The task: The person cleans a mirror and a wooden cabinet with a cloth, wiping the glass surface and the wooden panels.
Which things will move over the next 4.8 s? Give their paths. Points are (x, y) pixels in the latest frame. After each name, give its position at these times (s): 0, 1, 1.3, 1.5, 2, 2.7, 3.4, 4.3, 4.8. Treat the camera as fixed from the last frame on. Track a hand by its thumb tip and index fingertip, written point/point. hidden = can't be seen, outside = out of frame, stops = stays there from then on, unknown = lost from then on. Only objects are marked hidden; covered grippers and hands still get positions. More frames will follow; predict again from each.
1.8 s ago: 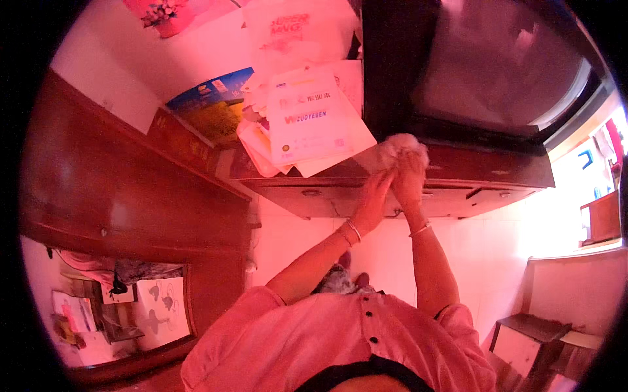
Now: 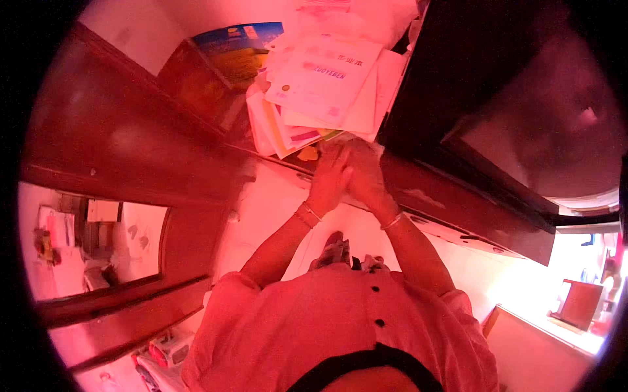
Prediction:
light grey cleaning cloth: (351, 149) (516, 224) (536, 236) (544, 241) (552, 229) (551, 201) (537, 164) (547, 202) (524, 241)
left hand: (349, 167)/(347, 145) (507, 243)/(520, 227) (528, 249)/(537, 236) (537, 252)/(546, 240) (546, 247)/(554, 232) (549, 215)/(549, 200) (541, 171)/(536, 161) (552, 217)/(547, 208) (529, 252)/(516, 251)
right hand: (341, 163)/(342, 147) (498, 230)/(510, 217) (521, 240)/(530, 230) (531, 242)/(538, 234) (540, 238)/(545, 227) (546, 210)/(547, 199) (533, 167)/(531, 158) (544, 212)/(543, 202) (523, 253)/(520, 248)

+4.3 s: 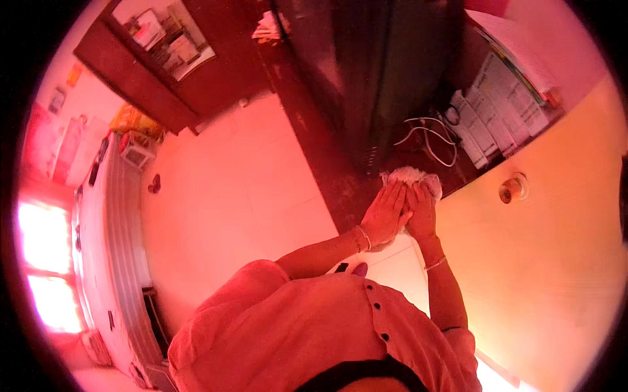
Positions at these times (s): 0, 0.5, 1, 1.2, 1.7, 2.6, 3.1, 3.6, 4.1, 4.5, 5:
light grey cleaning cloth: (411, 185) (334, 175) (313, 127) (308, 116) (285, 85) outside (297, 43) outside (308, 70) outside (321, 96)
left hand: (409, 212)/(403, 186) (336, 203)/(323, 184) (314, 145)/(315, 140) (303, 130)/(306, 127) (277, 102)/(288, 101) outside (298, 60)/(298, 46) outside (303, 84)/(312, 70) outside (314, 102)/(328, 91)
right hand: (403, 201)/(407, 185) (329, 196)/(324, 178) (307, 140)/(302, 127) (302, 127)/(298, 115) (274, 94)/(274, 86) outside (291, 57)/(292, 49) outside (302, 82)/(304, 77) outside (317, 106)/(323, 94)

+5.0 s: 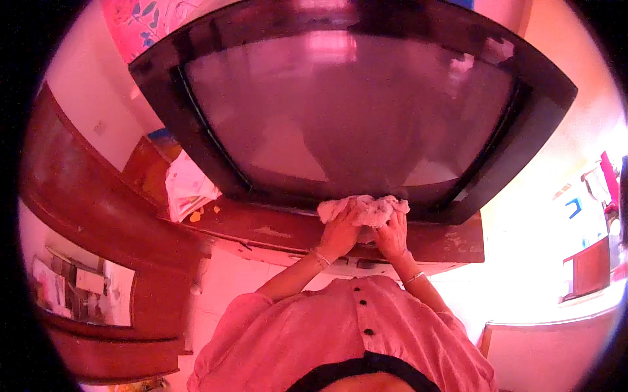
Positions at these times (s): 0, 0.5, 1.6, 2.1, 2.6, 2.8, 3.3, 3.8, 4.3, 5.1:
light grey cleaning cloth: (364, 211) (414, 71) (509, 96) (437, 216) (513, 76) (469, 41) (196, 53) (161, 79) (243, 41) (507, 92)
left hand: (358, 222)/(361, 201) (405, 98)/(403, 76) (516, 118)/(530, 96) (431, 230)/(441, 214) (514, 121)/(523, 90) (479, 77)/(486, 39) (231, 78)/(192, 50) (169, 92)/(143, 76) (270, 77)/(251, 38) (527, 108)/(541, 83)
right hand: (373, 220)/(374, 207) (434, 84)/(434, 67) (540, 106)/(546, 80) (439, 224)/(444, 213) (518, 97)/(538, 72) (493, 49)/(496, 8) (194, 56)/(166, 46) (145, 76)/(140, 64) (251, 31)/(228, 20) (545, 83)/(541, 45)

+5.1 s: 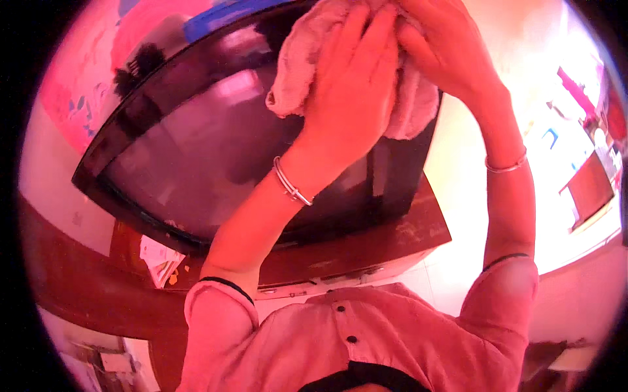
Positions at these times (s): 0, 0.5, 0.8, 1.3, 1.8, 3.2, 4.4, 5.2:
light grey cleaning cloth: (353, 64) (394, 178) (388, 214) (334, 232) (241, 252) (324, 247) (420, 180) (426, 232)
left hand: (392, 66)/(396, 25) (405, 184)/(414, 168) (396, 217)/(399, 205) (336, 251)/(339, 236) (251, 266)/(241, 252) (326, 269)/(326, 258) (430, 229)/(419, 199) (402, 259)/(412, 249)
right hand: (404, 21)/outside (414, 172)/(424, 151) (397, 214)/(403, 201) (343, 241)/(348, 223) (255, 261)/(246, 241) (334, 264)/(333, 254) (417, 199)/(412, 184) (414, 247)/(415, 237)

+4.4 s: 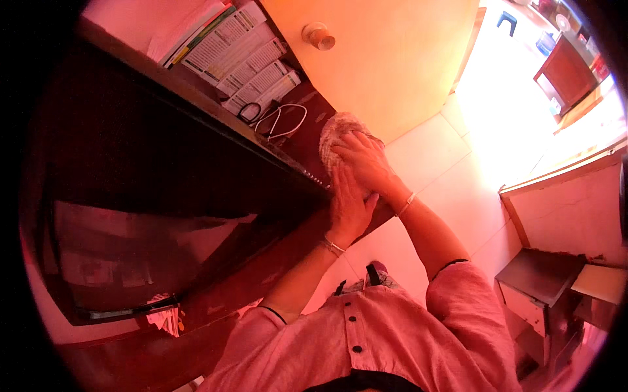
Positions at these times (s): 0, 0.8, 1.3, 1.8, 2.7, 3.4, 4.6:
light grey cleaning cloth: (343, 140) (370, 203) (389, 304) (484, 365) (545, 336) (564, 214) (518, 51)
left hand: (376, 195)/(348, 166) (353, 241)/(361, 227) (373, 307)/(382, 293) (475, 361)/(486, 350) (537, 324)/(539, 326) (559, 207)/(561, 202) (517, 48)/(515, 45)
right hand: (350, 162)/(337, 148) (363, 223)/(360, 212) (398, 302)/(400, 292) (483, 377)/(491, 374) (541, 350)/(544, 351) (570, 226)/(572, 224) (527, 63)/(524, 58)

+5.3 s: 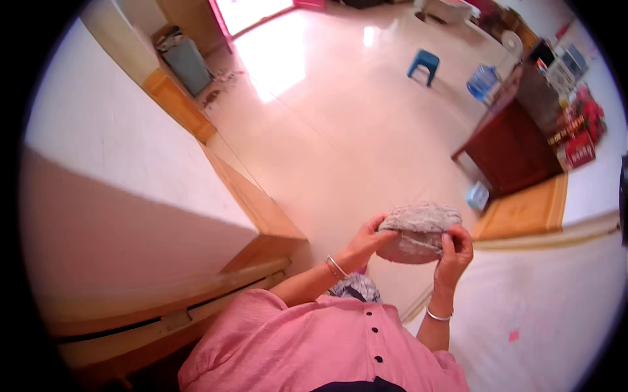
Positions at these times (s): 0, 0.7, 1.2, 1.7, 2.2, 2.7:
light grey cleaning cloth: (417, 233) (370, 93) (344, 86) (270, 82) (186, 111) (127, 148)
left hand: (394, 234)/(396, 221) (363, 101)/(358, 94) (335, 86)/(330, 82) (264, 91)/(254, 93) (183, 121)/(180, 124) (129, 156)/(127, 161)
right hand: (444, 237)/(449, 233) (382, 86)/(380, 82) (351, 73)/(349, 71) (270, 69)/(267, 69) (189, 97)/(187, 98) (126, 137)/(124, 139)

